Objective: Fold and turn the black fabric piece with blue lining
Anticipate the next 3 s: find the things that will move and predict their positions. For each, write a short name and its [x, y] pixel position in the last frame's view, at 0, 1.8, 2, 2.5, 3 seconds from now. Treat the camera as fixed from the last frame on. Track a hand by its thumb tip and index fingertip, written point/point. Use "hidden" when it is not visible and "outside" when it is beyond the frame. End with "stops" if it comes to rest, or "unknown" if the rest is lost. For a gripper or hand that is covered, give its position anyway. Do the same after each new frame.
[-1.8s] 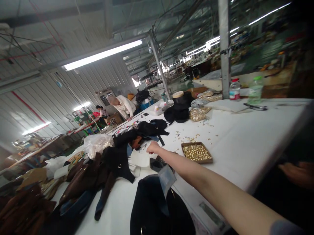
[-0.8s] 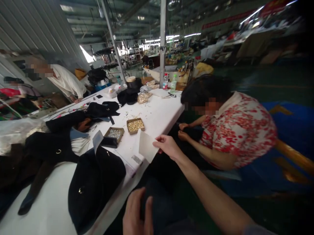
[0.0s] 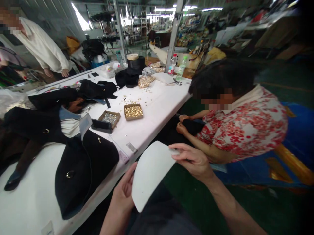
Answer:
white curved insert panel: [151, 171] [102, 199] [10, 173] hidden hidden
left hand: [145, 186]/[138, 163] outside/[16, 219] [61, 196]/[53, 184] [49, 197]/[59, 195] [44, 198]/[52, 178]
right hand: [175, 158]/[173, 160] [126, 178]/[125, 189] [77, 152]/[45, 172] [78, 150]/[63, 160] unknown

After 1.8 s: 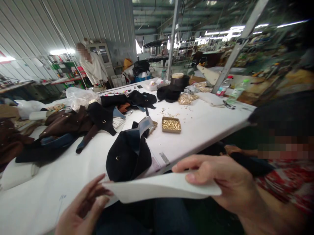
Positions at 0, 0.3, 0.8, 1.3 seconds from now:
black fabric piece with blue lining: [129, 154] [129, 161] [127, 157] [128, 155]
white curved insert panel: [159, 187] [137, 139] hidden hidden
left hand: [101, 186]/[95, 172] [118, 172]/[113, 160] [109, 168]/[112, 171] [109, 167]/[112, 156]
right hand: [188, 179]/[190, 186] [169, 141]/[159, 145] [146, 142]/[136, 145] unknown

